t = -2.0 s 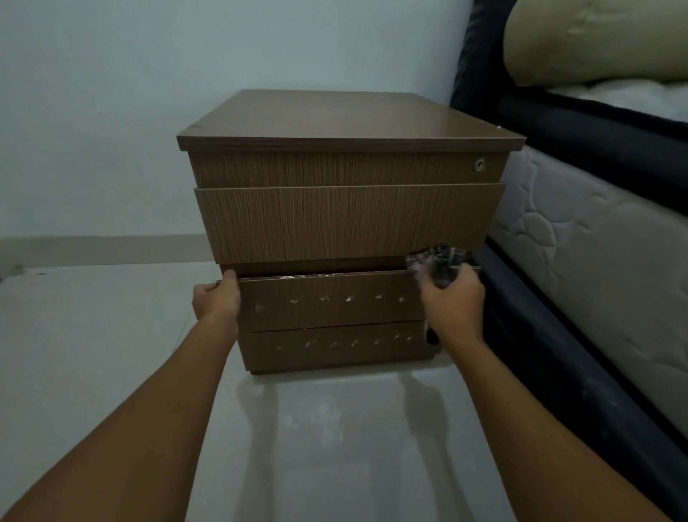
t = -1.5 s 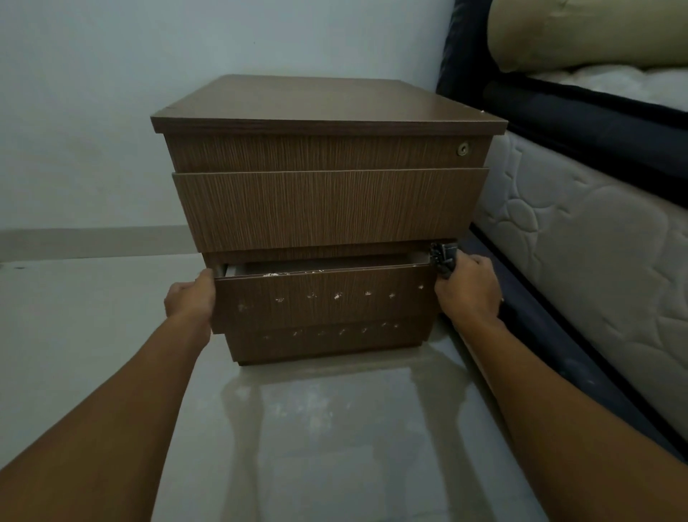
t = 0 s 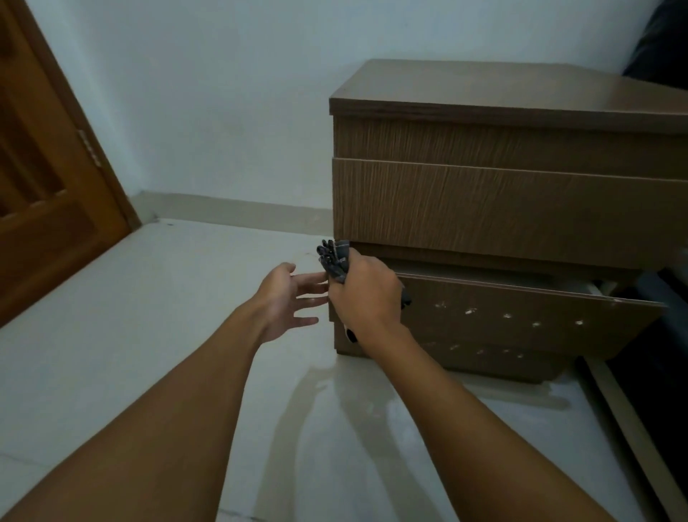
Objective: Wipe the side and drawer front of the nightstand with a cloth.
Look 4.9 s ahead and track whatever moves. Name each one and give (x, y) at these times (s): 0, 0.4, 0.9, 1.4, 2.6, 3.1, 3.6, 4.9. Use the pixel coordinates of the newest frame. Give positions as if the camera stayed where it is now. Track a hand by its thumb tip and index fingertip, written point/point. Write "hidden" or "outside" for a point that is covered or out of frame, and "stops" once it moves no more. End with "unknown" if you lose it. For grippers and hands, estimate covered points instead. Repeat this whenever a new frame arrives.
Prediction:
gray plaid cloth: (338, 265) (304, 248) (393, 250) (438, 273) (606, 305) (508, 294) (397, 284) (404, 358)
brown wood-grain drawer: (484, 317) (484, 317) (478, 314) (497, 299) (469, 295) stops
brown wood-grain drawer: (457, 357) (457, 357) (457, 357) (457, 357) (457, 357) (457, 357) (457, 357) (470, 353)
left hand: (293, 268)/(331, 280) (280, 271)/(320, 281) (337, 274)/(333, 282) (338, 259)/(337, 264) (354, 252)/(334, 258) (333, 249)/(337, 260) (331, 247)/(335, 256) (345, 306)/(333, 309)
right hand: (333, 271)/(340, 256) (296, 253)/(299, 260) (400, 217)/(396, 220) (445, 242)/(436, 243) (578, 289)/(626, 298) (475, 285)/(523, 277) (364, 288)/(411, 267) (418, 328)/(415, 333)

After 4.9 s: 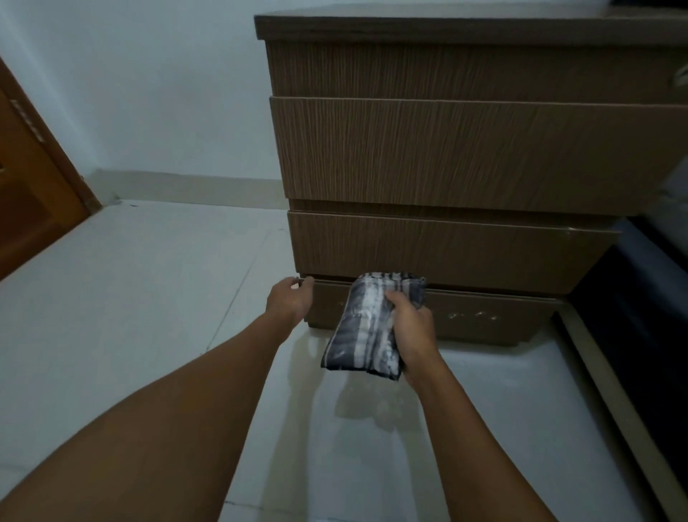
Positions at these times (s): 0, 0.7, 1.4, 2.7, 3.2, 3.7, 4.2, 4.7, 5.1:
gray plaid cloth: (368, 325) (451, 361) (586, 322) (394, 313) (303, 310) (269, 295) (331, 289) (382, 296) (418, 320)
brown wood-grain drawer: (435, 314) (424, 312) (431, 344) (461, 345) (423, 343) (423, 343) (423, 343) (442, 334) (383, 311)
left hand: (307, 275)/(296, 281) (310, 279)/(304, 281) (304, 305)/(296, 305) (296, 301)/(296, 312) (254, 302)/(293, 315) (250, 308)/(285, 317) (285, 314)/(299, 318) (294, 304)/(294, 305) (301, 287)/(300, 292)
right hand: (382, 292)/(379, 298) (462, 327)/(460, 331) (583, 351)/(604, 315) (396, 321)/(399, 316) (306, 313)/(310, 304) (265, 296)/(267, 307) (335, 257)/(333, 265) (387, 261)/(393, 273) (430, 291)/(432, 300)

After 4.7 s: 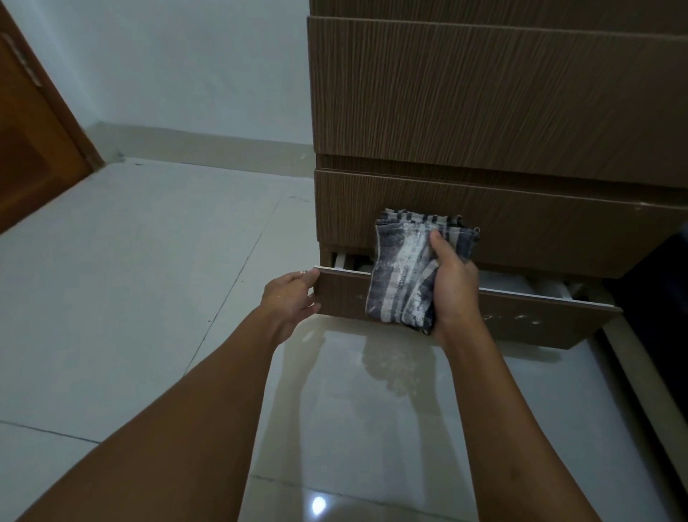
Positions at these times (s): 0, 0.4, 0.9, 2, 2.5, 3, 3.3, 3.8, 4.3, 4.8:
gray plaid cloth: (414, 269) (451, 298) (582, 332) (510, 295) (425, 287) (336, 281) (310, 285) (317, 315) (289, 288) (323, 255)
brown wood-grain drawer: (478, 314) (411, 286) (448, 282) stops
left hand: (313, 273)/(311, 275) (320, 256)/(317, 262) (326, 253)/(323, 259) (323, 258)/(320, 259) (323, 254)/(320, 258) (324, 252)/(324, 257) (322, 249)/(318, 261) (316, 247)/(318, 253) (277, 266)/(279, 275) (292, 248)/(302, 258)
right hand: (425, 230)/(426, 245) (468, 266)/(468, 276) (590, 322)/(589, 327) (483, 283)/(527, 286) (397, 276)/(442, 273) (306, 283)/(358, 271) (284, 295)/(305, 278) (333, 289)/(330, 295) (293, 260)/(290, 262) (333, 226)/(331, 230)

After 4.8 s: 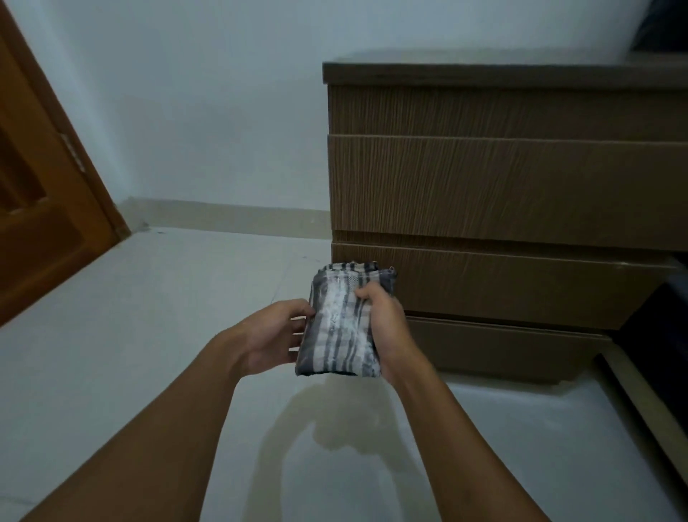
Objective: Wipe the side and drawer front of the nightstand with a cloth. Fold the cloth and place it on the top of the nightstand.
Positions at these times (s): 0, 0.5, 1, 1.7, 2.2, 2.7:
gray plaid cloth: (342, 320) (358, 205) outside (396, 51) (403, 32) (402, 34)
left hand: (313, 314)/(322, 322) (310, 176)/(324, 190) outside (351, 26)/(347, 45) (354, 40)/(339, 40) (350, 41)/(335, 46)
right hand: (350, 294)/(347, 295) (397, 179)/(383, 182) outside outside (430, 40)/(437, 23) (440, 45)/(443, 18)

